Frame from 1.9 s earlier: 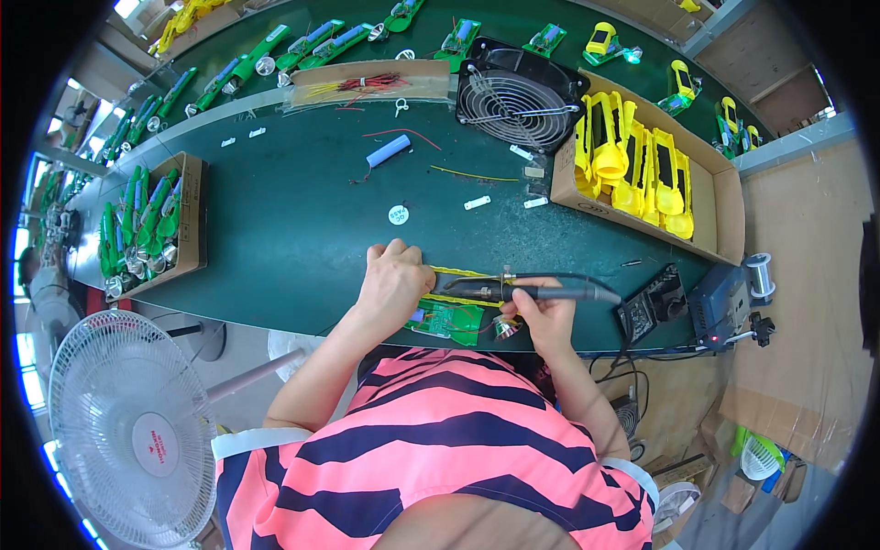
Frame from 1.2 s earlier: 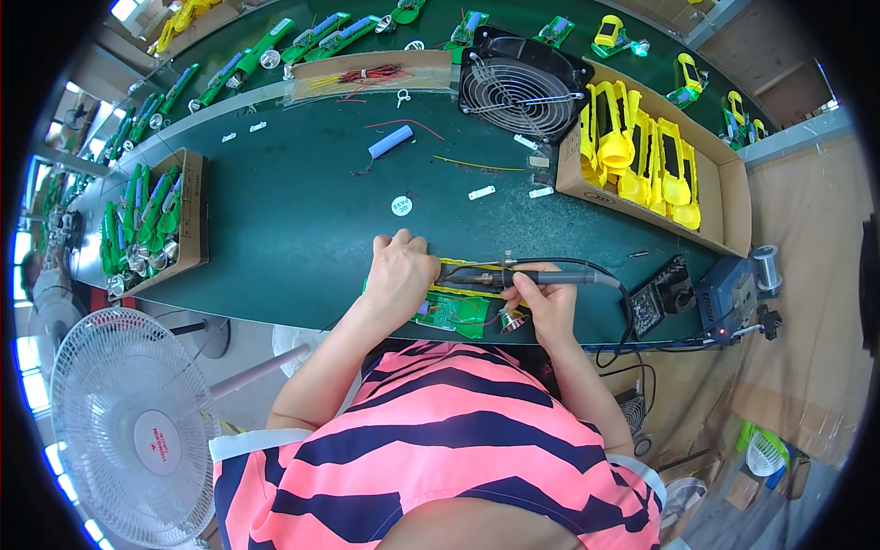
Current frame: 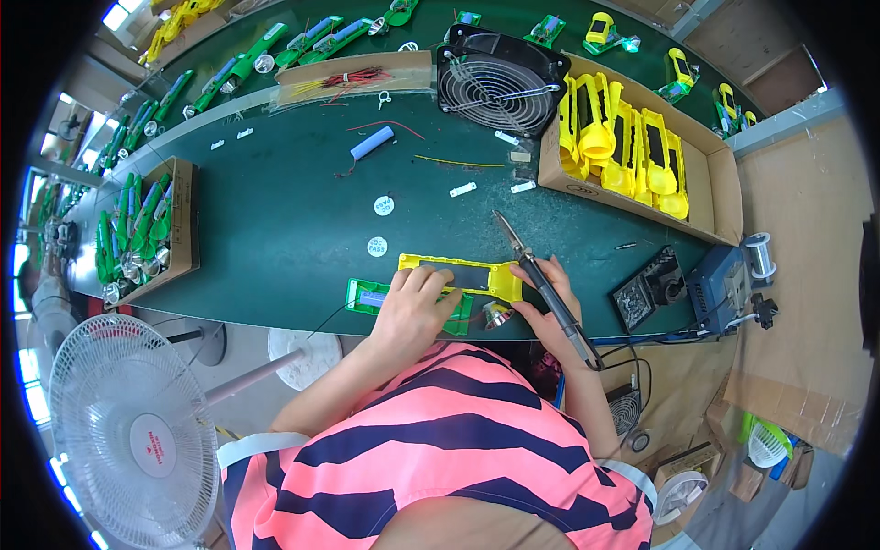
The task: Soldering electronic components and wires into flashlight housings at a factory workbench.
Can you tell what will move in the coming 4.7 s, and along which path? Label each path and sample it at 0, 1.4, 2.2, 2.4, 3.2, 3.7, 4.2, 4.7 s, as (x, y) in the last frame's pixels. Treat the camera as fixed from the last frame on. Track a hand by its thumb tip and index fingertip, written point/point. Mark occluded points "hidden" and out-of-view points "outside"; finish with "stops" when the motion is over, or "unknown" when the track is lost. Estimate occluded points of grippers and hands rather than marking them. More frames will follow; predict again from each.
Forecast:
soldering iron with gray handle: (547, 291) (540, 279) (485, 305) (493, 299) (541, 331) (539, 325) (543, 321) (549, 325)
yellow flashlight housing with solar panel: (461, 276) (430, 271) (430, 269) (437, 262) (447, 241) stops
green flashlight body with circuit board: (408, 305) (408, 305) (415, 307) (433, 300) (437, 278) stops
left hand: (440, 311)/(455, 293) (439, 276)/(437, 277) (443, 286)/(437, 278) (418, 313)/(417, 282) (437, 294)/(443, 282) (433, 289)/(431, 285) stops
right hand: (516, 304)/(528, 265) (520, 280)/(522, 272) (457, 338)/(476, 279) (467, 329)/(488, 277) (520, 330)/(524, 318) (516, 320)/(525, 305) (525, 316)/(531, 304) (531, 318)/(538, 307)

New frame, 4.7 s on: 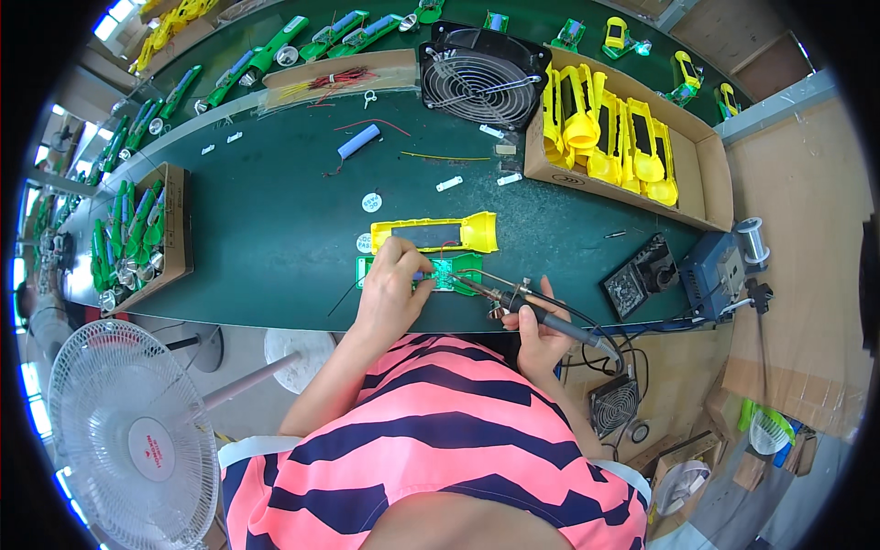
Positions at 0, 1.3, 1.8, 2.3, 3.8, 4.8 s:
soldering iron with gray handle: (539, 315) (540, 310) (537, 312) (534, 310) (610, 290) (677, 265)
yellow flashlight housing with solar panel: (435, 234) (435, 234) (435, 234) (435, 234) (421, 252) (536, 11)
green flashlight body with circuit board: (421, 274) (421, 274) (421, 274) (421, 274) (438, 277) (552, 21)
green flashlight body with circuit board: (495, 22) (495, 22) (495, 22) (495, 22) (495, 22) (545, 45)
left hand: (428, 283)/(420, 276) (413, 306)/(426, 289) (426, 286)/(426, 284) (424, 285)/(425, 282) (391, 290)/(374, 269) (534, 48)/(549, 50)
right hand: (521, 308)/(527, 297) (519, 304)/(526, 294) (514, 305)/(520, 295) (508, 304)/(513, 298) (599, 281)/(602, 276) (665, 257)/(671, 253)

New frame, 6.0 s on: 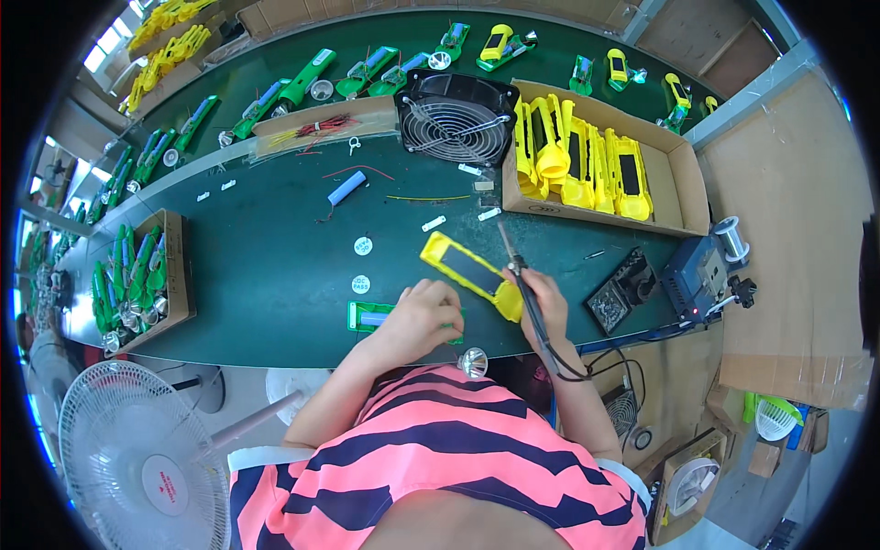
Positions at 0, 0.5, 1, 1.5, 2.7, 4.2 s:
soldering iron with gray handle: (529, 302) (517, 315) (499, 305) (515, 305) (526, 322) (532, 300)
yellow flashlight housing with solar panel: (474, 274) (441, 305) (440, 305) (449, 308) (455, 305) (428, 293)
green flashlight body with circuit board: (403, 320) (418, 331) stops
left hand: (450, 332)/(447, 325) (397, 293)/(397, 292) (401, 302)/(402, 300) (399, 300)/(400, 300) (423, 329)/(432, 317) (434, 299)/(437, 298)
right hand: (519, 286)/(520, 271) (495, 314)/(497, 298) (478, 305)/(477, 298) (498, 307)/(498, 296) (496, 334)/(517, 298) (510, 303)/(512, 295)

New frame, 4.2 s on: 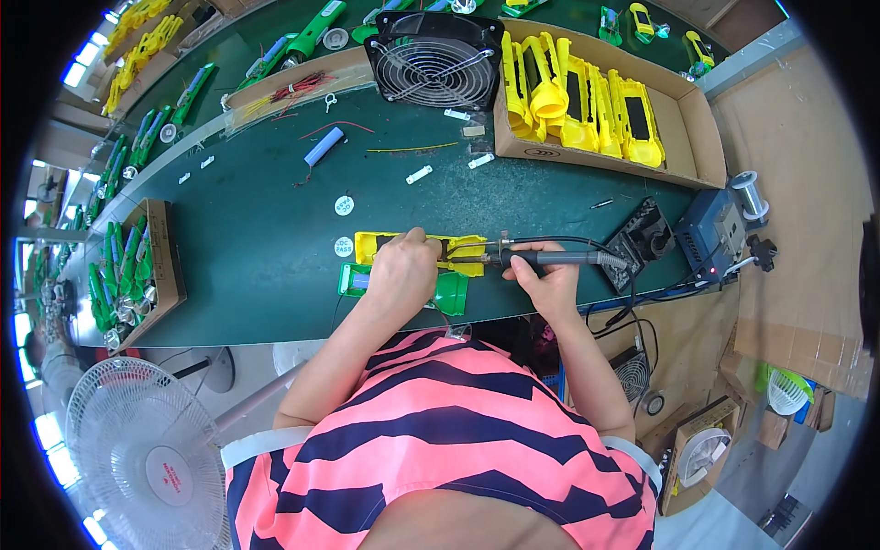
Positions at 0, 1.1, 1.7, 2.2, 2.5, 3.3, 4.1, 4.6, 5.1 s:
soldering iron with gray handle: (533, 257) (486, 279) (518, 309) (531, 311) (531, 311) (541, 309) (543, 311) (540, 313) (530, 311)
yellow flashlight housing with solar panel: (419, 252) (426, 242) (425, 233) stops
green flashlight body with circuit board: (403, 287) (420, 282) stops
left hand: (427, 259)/(430, 257) (415, 307)/(410, 269) (427, 291)/(422, 285) (418, 285)/(416, 282) (421, 284)/(417, 281) (421, 282)/(417, 279) (361, 323)/(378, 304) (426, 289)/(425, 281) (420, 286)/(419, 281)
right hand: (509, 261)/(512, 252) (455, 312)/(472, 257) (492, 309)/(501, 292) (507, 308)/(516, 295) (503, 307)/(510, 293) (520, 304)/(529, 289) (515, 308)/(523, 292) (514, 307)/(523, 294) (505, 306)/(512, 294)

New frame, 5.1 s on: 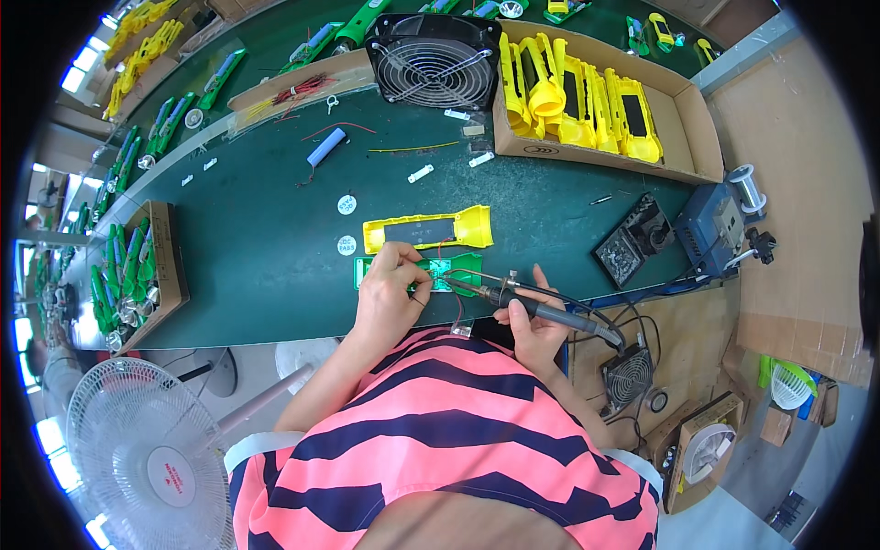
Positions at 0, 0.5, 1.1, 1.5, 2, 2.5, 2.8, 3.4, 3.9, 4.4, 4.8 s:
soldering iron with gray handle: (532, 307) (535, 307) (548, 308) (553, 310) (539, 310) (532, 308) (529, 308) (548, 308) stops
left hand: (422, 284)/(421, 279) (422, 282)/(421, 278) (421, 281)/(419, 274) (402, 311)/(390, 287) (427, 285)/(426, 277) (420, 286)/(418, 281) (420, 286)/(419, 281) (420, 286)/(418, 280) (421, 286)/(416, 278) (414, 302)/(406, 272) (401, 315)/(417, 299)
right hand: (507, 303)/(514, 290) (510, 304)/(517, 290) (522, 303)/(530, 288) (522, 304)/(530, 291) (513, 305)/(521, 290) (508, 305)/(513, 291) (504, 303)/(509, 289) (525, 305)/(534, 288) stops

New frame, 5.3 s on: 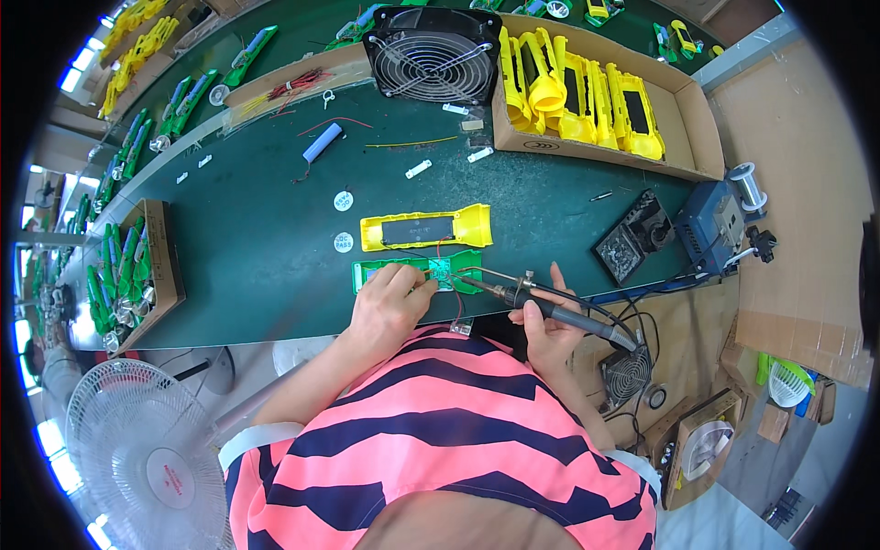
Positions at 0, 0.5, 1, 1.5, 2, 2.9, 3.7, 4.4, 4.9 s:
soldering iron with gray handle: (550, 309) (539, 304) (545, 306) (538, 299) (555, 294) (621, 281) (629, 278) (676, 176) (703, 162)
yellow flashlight housing with solar panel: (426, 228) (426, 228) (426, 228) (426, 228) (426, 228) (433, 245) outside stops
green flashlight body with circuit board: (418, 274) (418, 274) (418, 274) (418, 274) (418, 274) (444, 274) outside outside outside
green flashlight body with circuit board: hidden hidden hidden hidden hidden (561, 12) (561, 12) (620, 4) (392, 270)
yellow flashlight housing with solar panel: (638, 114) (638, 114) (638, 114) (638, 114) (638, 114) (638, 114) (638, 114) (638, 112) (660, 120)
left hand: (422, 297)/(430, 286) (419, 302)/(427, 289) (422, 296)/(429, 287) (422, 294)/(428, 288) (424, 291)/(429, 285) (393, 288)/(369, 269) (559, 10)/outside (598, 24)/(642, 13) (426, 285)/(451, 283)
right hand: (521, 306)/(532, 290) (514, 300)/(520, 286) (519, 301)/(525, 290) (515, 298)/(522, 285) (533, 292)/(538, 279) (612, 272)/(615, 263) (619, 270)/(625, 269) (651, 160)/(680, 141) (681, 149)/(685, 133)

